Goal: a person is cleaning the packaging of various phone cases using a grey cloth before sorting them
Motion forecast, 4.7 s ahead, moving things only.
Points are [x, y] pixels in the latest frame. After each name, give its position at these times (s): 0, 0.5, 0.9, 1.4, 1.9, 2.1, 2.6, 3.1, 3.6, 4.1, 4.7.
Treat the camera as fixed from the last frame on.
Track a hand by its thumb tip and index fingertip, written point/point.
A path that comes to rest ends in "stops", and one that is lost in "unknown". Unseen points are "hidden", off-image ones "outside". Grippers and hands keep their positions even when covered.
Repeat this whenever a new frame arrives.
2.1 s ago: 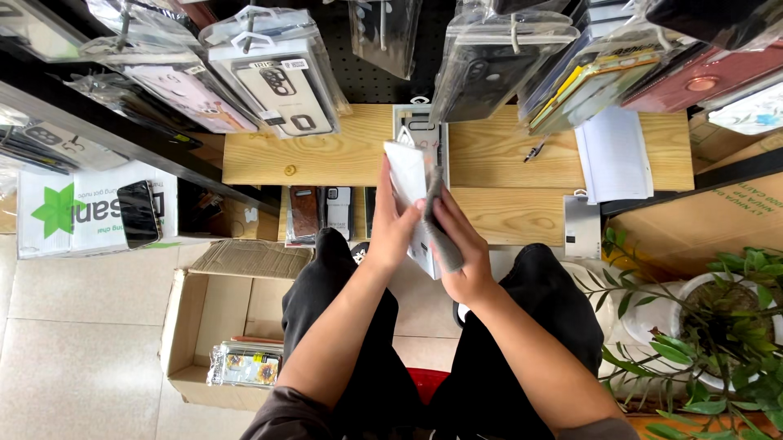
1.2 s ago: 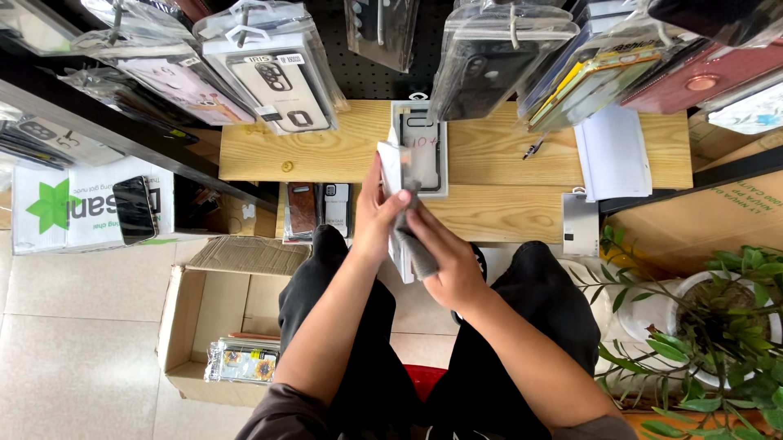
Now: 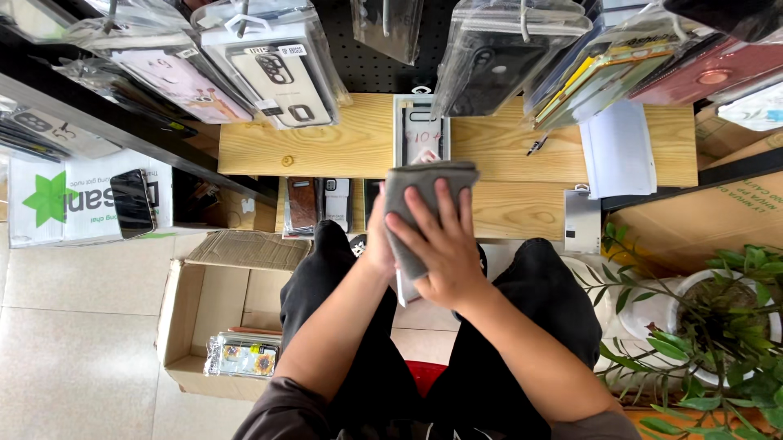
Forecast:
grey cloth: [426, 202] [383, 250] [473, 249] [504, 197] [481, 188] [443, 208] [452, 220] [487, 220] [471, 224] [487, 196] [460, 220]
white phone case package with red label: [414, 232] [360, 188] [349, 188] [424, 231] [432, 225] [391, 194] [367, 173] [452, 216] [436, 202] [459, 224] [416, 203]
left hand: [388, 162]/[437, 165] [299, 157]/[349, 127] [280, 149]/[350, 115] [376, 196]/[433, 183] [393, 189]/[414, 198] [327, 154]/[362, 153] [314, 177]/[362, 142] [454, 253]/[451, 172] [440, 233]/[436, 165] [449, 252]/[476, 193] [428, 211]/[407, 144]
right hand: [391, 263]/[382, 216] [370, 310]/[351, 275] [491, 231]/[464, 202] [509, 213]/[524, 186] [478, 217]/[482, 172] [444, 223]/[438, 189] [468, 208]/[463, 206] [501, 245]/[470, 182] [476, 245]/[473, 217] [512, 223]/[484, 176] [480, 207]/[465, 184]

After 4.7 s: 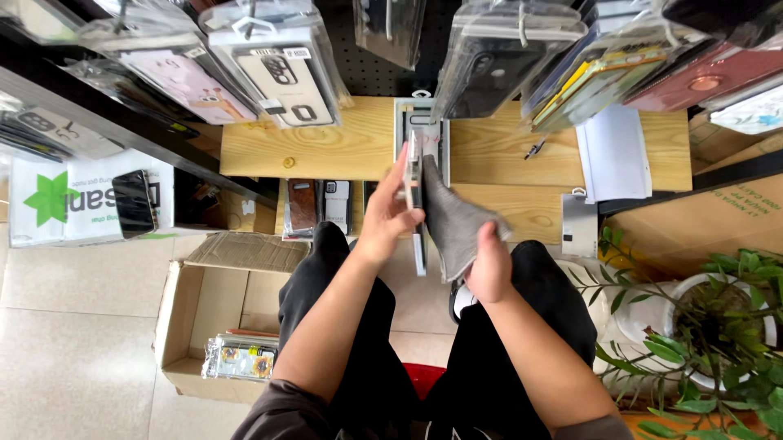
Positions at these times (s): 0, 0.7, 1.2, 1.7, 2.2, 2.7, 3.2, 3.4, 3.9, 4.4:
grey cloth: [458, 222] [410, 218] [455, 230] [437, 234] [414, 253] [467, 200] [484, 194] [484, 193] [469, 204] [492, 196]
white phone case package with red label: [415, 205] [402, 202] [352, 182] [350, 188] [310, 188] [385, 218] [406, 205] [409, 195] [397, 196] [419, 149]
left hand: [426, 213]/[406, 148] [354, 166]/[420, 163] [292, 165]/[344, 131] [300, 225]/[324, 144] [268, 226]/[281, 139] [333, 213]/[394, 152] [341, 177]/[416, 151] [353, 168]/[395, 157] [367, 154]/[383, 164] [399, 129]/[387, 116]
right hand: [478, 210]/[463, 187] [378, 273]/[365, 231] [461, 208]/[458, 193] [443, 238]/[442, 218] [450, 246]/[435, 228] [495, 192]/[463, 179] [512, 173]/[485, 163] [520, 180]/[499, 173] [491, 172]/[501, 191] [517, 168]/[508, 186]

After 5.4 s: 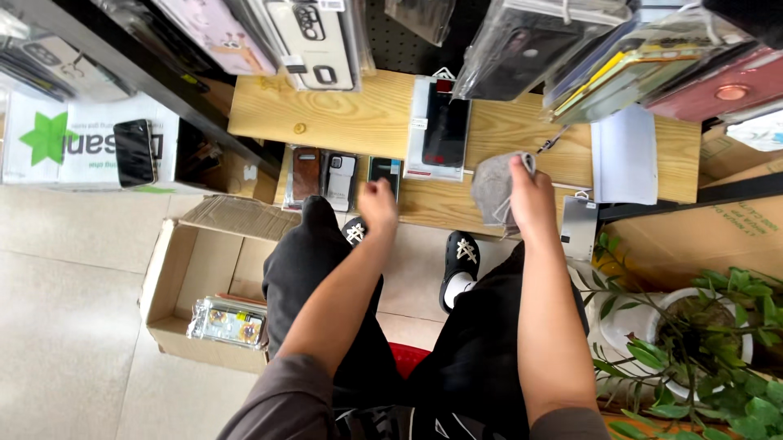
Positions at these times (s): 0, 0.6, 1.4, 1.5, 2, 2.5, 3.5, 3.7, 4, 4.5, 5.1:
grey cloth: [495, 188] [511, 184] [553, 197] [545, 211] [518, 194] [491, 163] [409, 220] [455, 211] [520, 192] [513, 199] [513, 190]
mint green phone case box: [384, 178] [391, 180] [523, 214] [548, 191] [486, 203] [472, 199] [396, 152] [430, 142] [510, 177] [500, 170] [509, 185]
left hand: [384, 183]/[385, 190] [411, 208]/[377, 183] [465, 264]/[423, 186] [481, 237]/[451, 166] [448, 200]/[467, 194] [466, 179]/[482, 150] [350, 132]/[401, 129] [403, 164]/[408, 102] [475, 241]/[491, 178] [481, 222]/[491, 182] [482, 229]/[498, 194]
right hand: [506, 159]/[507, 181] [536, 164]/[527, 185] [576, 151]/[542, 161] [583, 170]/[549, 173] [510, 176]/[512, 166] [442, 209]/[468, 154] [395, 267]/[384, 228] [487, 175]/[476, 195] [525, 199]/[535, 186] [537, 217]/[509, 158] [524, 216]/[501, 161]

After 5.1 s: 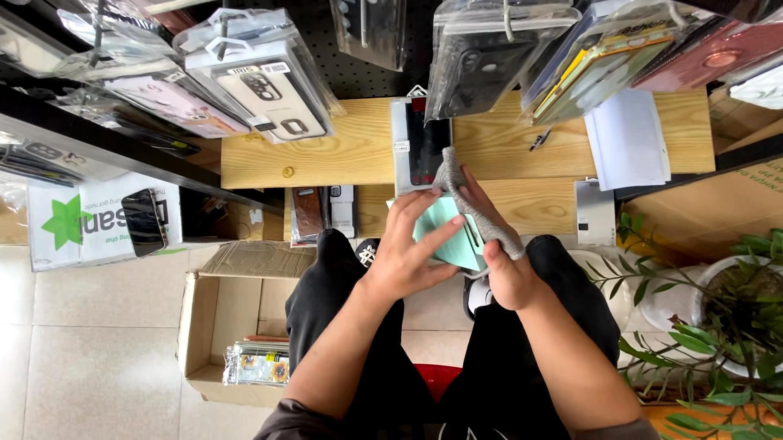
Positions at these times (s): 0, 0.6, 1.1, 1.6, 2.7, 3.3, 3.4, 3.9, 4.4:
grey cloth: [477, 215] [451, 226] [477, 224] [462, 221] [417, 231] [438, 262] [469, 233] [445, 227] [446, 252]
mint green phone case box: [447, 232] [399, 204] [440, 226] [417, 208] [410, 225] [360, 204] [371, 207] [406, 217] [365, 198]
left hand: [462, 253]/[464, 221] [422, 215]/[389, 178] [452, 249]/[442, 199] [441, 228]/[410, 177] [383, 178]/[426, 193] [314, 170]/[365, 157] [319, 169]/[378, 158] [366, 190]/[392, 184] [308, 187]/[359, 150]
right hand: [490, 242]/[462, 186] [462, 253]/[436, 207] [492, 234]/[450, 184] [466, 236]/[444, 196] [392, 289]/[379, 237] [457, 251]/[468, 252] [499, 225]/[496, 209] [443, 259]/[435, 205] [465, 254]/[433, 220]

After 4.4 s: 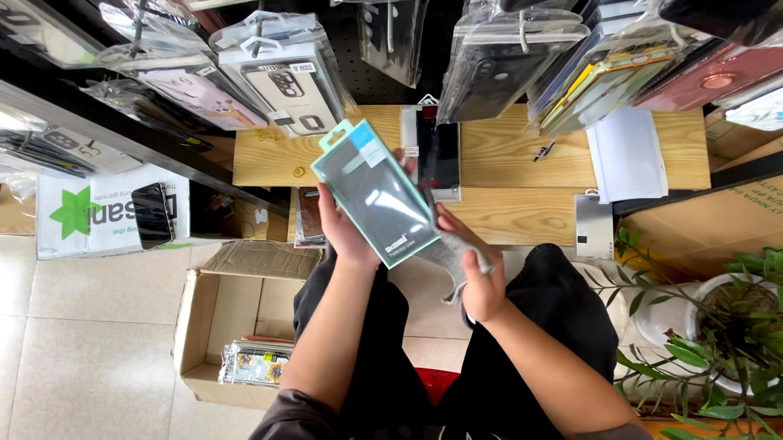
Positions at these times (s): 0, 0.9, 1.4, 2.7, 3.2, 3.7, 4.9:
grey cloth: [453, 248] [447, 260] [454, 256] [399, 252] [462, 207] [407, 241] [453, 205]
mint green phone case box: [377, 194] [386, 190] [383, 211] [374, 192] [438, 228] [403, 204] [435, 233]
left hand: [323, 181]/[373, 148] [385, 217]/[359, 172] [408, 207]/[391, 158] [331, 166]/[381, 155] [454, 215]/[437, 171] [407, 184]/[386, 155] [429, 204]/[424, 167]
right hand: [471, 250]/[442, 218] [469, 258]/[464, 239] [483, 238]/[458, 225] [391, 299]/[374, 260] [471, 247]/[455, 188] [400, 279]/[394, 233] [448, 243]/[441, 196]

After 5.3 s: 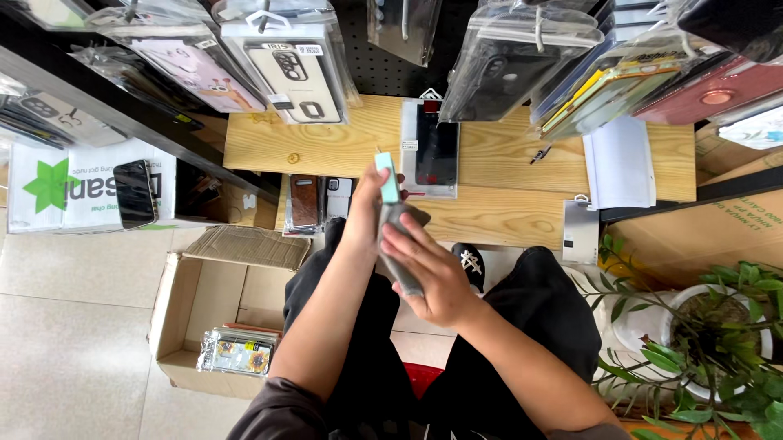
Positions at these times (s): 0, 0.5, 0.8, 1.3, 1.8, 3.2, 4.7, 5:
grey cloth: [400, 244] [449, 239] [408, 245] [465, 202] [461, 207] [500, 209] [463, 207] [454, 212]
mint green phone case box: [388, 196] [377, 197] [405, 198] [437, 253] [431, 257] [445, 233] [436, 248] [435, 239]
left hand: [386, 171]/[390, 163] [343, 156]/[380, 156] [362, 164]/[422, 165] [437, 202]/[469, 225] [435, 203]/[464, 230] [426, 196]/[440, 191] [431, 226]/[456, 187] [427, 229]/[449, 183]
right hand: [392, 286]/[381, 246] [482, 243]/[470, 240] [376, 294]/[367, 251] [433, 236]/[440, 190] [427, 250]/[431, 203] [495, 195]/[480, 182] [440, 258]/[452, 197] [444, 258]/[449, 200]

